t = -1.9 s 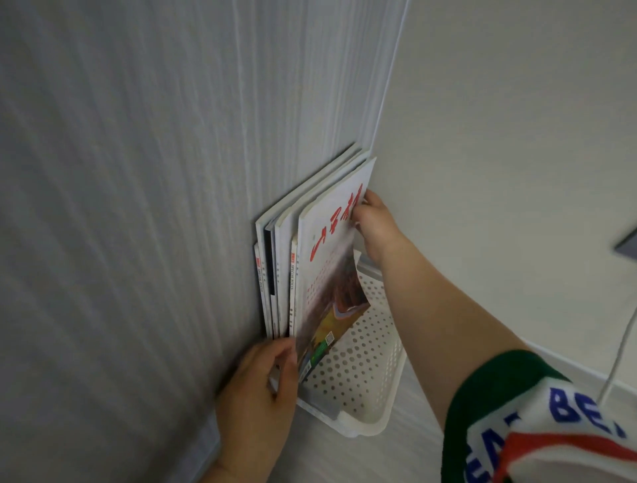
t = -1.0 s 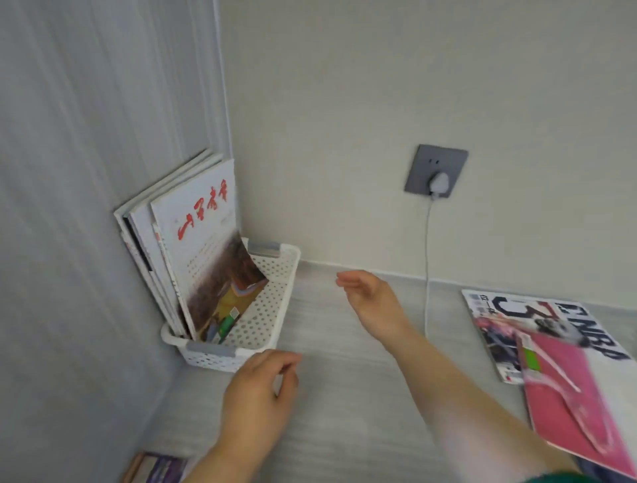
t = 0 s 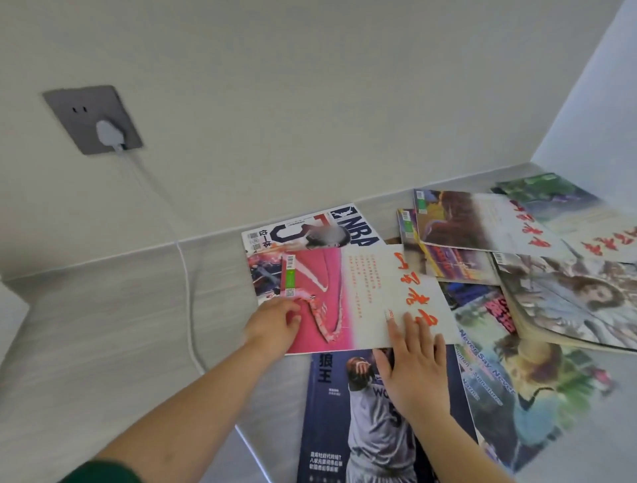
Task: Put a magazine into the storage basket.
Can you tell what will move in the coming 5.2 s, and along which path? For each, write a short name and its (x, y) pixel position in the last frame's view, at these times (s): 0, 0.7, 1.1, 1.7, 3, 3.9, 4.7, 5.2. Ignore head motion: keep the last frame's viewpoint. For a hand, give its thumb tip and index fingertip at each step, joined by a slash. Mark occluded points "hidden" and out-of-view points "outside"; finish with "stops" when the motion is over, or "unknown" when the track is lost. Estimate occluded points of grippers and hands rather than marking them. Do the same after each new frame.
pink and white magazine: (360, 297) (352, 304) (318, 295) (182, 294) outside outside outside outside
left hand: (297, 310)/(300, 301) (299, 297)/(302, 292) (258, 317)/(255, 308) outside outside outside outside outside
right hand: (388, 355)/(393, 308) (375, 344)/(385, 312) (381, 337)/(401, 307) (202, 298)/(196, 278) outside outside outside outside

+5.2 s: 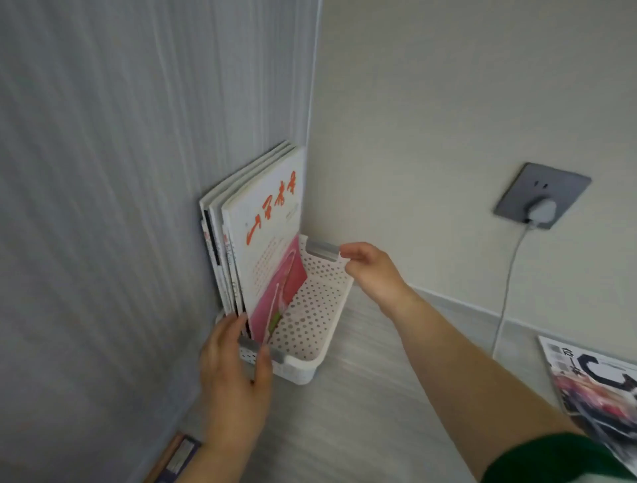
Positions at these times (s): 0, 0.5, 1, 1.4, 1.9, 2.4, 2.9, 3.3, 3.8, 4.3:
dark blue NBA magazine: outside outside outside outside outside outside (379, 283) (331, 206) (296, 237) (293, 253)
left hand: (265, 347)/(247, 318) outside outside outside outside outside (293, 354)/(303, 357) (260, 284)/(255, 277) (251, 320)/(251, 328) (250, 319)/(247, 320)
right hand: (347, 264)/(337, 247) (567, 449)/(543, 423) outside outside outside outside (488, 271)/(485, 256) (412, 161)/(404, 145) (348, 186)/(339, 173) (338, 216)/(330, 204)

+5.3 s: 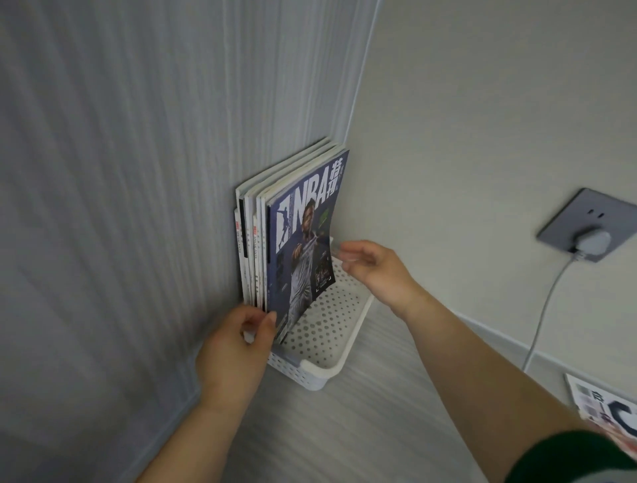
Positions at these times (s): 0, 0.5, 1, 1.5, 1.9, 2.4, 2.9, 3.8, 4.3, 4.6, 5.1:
dark blue NBA magazine: (304, 244) (291, 238) stops
white NBA magazine with large 3: (607, 413) (607, 413) (607, 413) (607, 413) (620, 461) outside outside (453, 325) (338, 215) (356, 229) (342, 221)
left hand: (271, 310)/(269, 324) (462, 460)/outside outside outside outside outside outside (396, 440)/(411, 427) (273, 311)/(278, 297) (289, 310)/(291, 300) (296, 310)/(295, 306)
right hand: (339, 264)/(334, 245) outside/(573, 467) outside outside outside outside outside (618, 315)/(623, 292) (423, 187)/(428, 165) (409, 197)/(417, 176) (380, 187)/(383, 169)

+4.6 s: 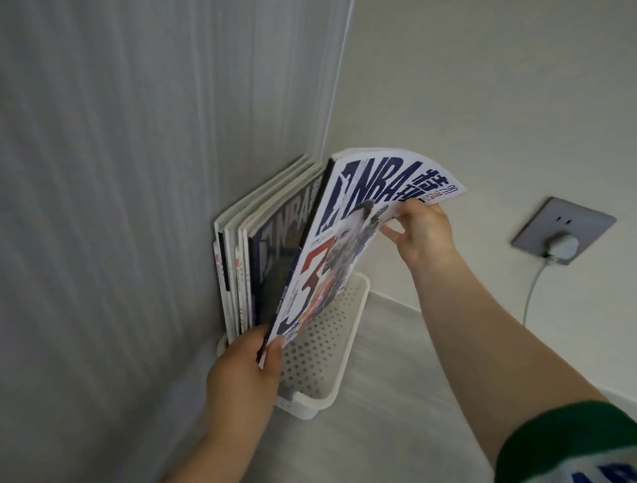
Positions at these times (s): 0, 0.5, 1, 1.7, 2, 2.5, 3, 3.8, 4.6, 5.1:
white NBA magazine with large 3: (338, 244) (323, 237) (287, 268) (270, 262) stops
left hand: (277, 339)/(278, 329) (283, 340)/(283, 336) (267, 335)/(254, 346) (382, 418)/(385, 411) outside outside outside outside outside outside
right hand: (391, 213)/(398, 193) (362, 203)/(364, 186) (301, 245)/(319, 212) (415, 327)/(397, 309) (611, 460)/(582, 437) outside outside outside outside outside

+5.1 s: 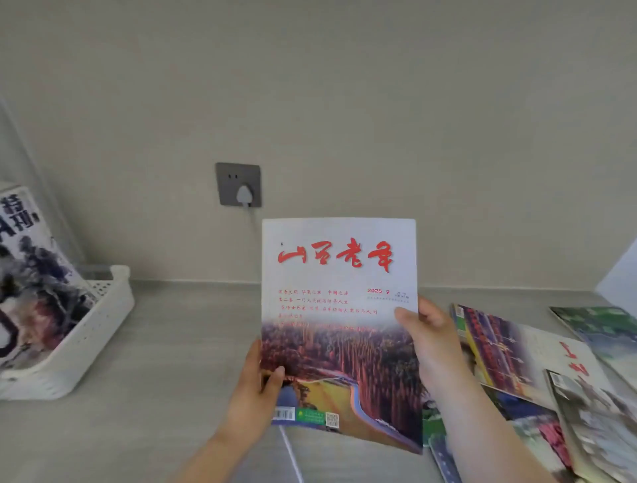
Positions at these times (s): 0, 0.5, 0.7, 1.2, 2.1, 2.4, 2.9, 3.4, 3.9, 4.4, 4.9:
white and brown landscape magazine: (340, 327) (132, 266) (78, 225) (69, 268) (43, 282) (31, 281) stops
black-bordered magazine with girl and hands: (602, 428) (602, 428) (602, 428) (602, 428) (602, 428) (602, 428) (602, 428) (602, 428) outside (630, 455) (549, 331)
left hand: (279, 367)/(266, 334) (12, 358)/(5, 342) outside outside outside outside (250, 395)/(243, 407) (444, 412)/(444, 404) (556, 393)/(551, 369) (565, 395)/(549, 372) (501, 342)/(502, 340)
right hand: (392, 311)/(388, 296) (157, 260)/(135, 243) (102, 230)/(80, 208) (66, 235)/(53, 218) (3, 274)/(18, 247) (68, 294)/(60, 286) (374, 343)/(365, 337) (548, 451)/(547, 430) (561, 456)/(565, 458) (556, 449)/(552, 449) (546, 430)/(590, 425)

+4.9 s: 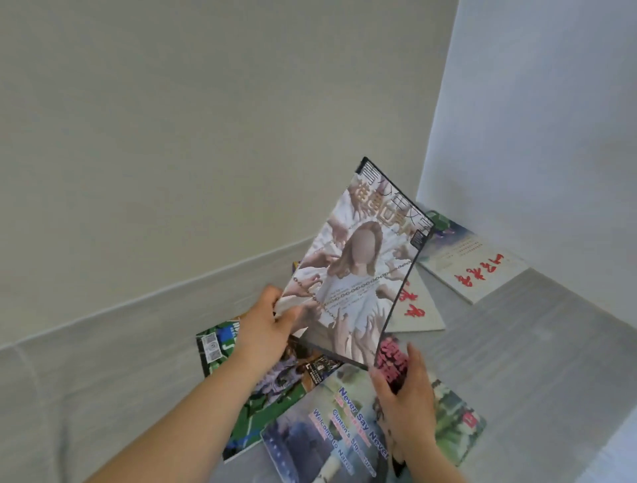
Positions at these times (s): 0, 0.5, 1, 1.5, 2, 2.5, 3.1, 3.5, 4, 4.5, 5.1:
black-bordered magazine with girl and hands: (356, 264) (89, 288) outside outside outside outside outside outside hidden hidden hidden
purple and white magazine: (416, 304) (416, 304) (416, 304) (416, 304) (416, 304) (416, 304) (416, 304) (416, 304) (416, 304) (416, 304) (332, 291)
left hand: (299, 301)/(296, 299) outside unknown
right hand: (365, 364)/(402, 337) (112, 341)/(76, 319) outside outside outside outside outside (159, 389)/(150, 374) (345, 376)/(363, 345) (347, 374)/(361, 374) (342, 373)/(362, 356)

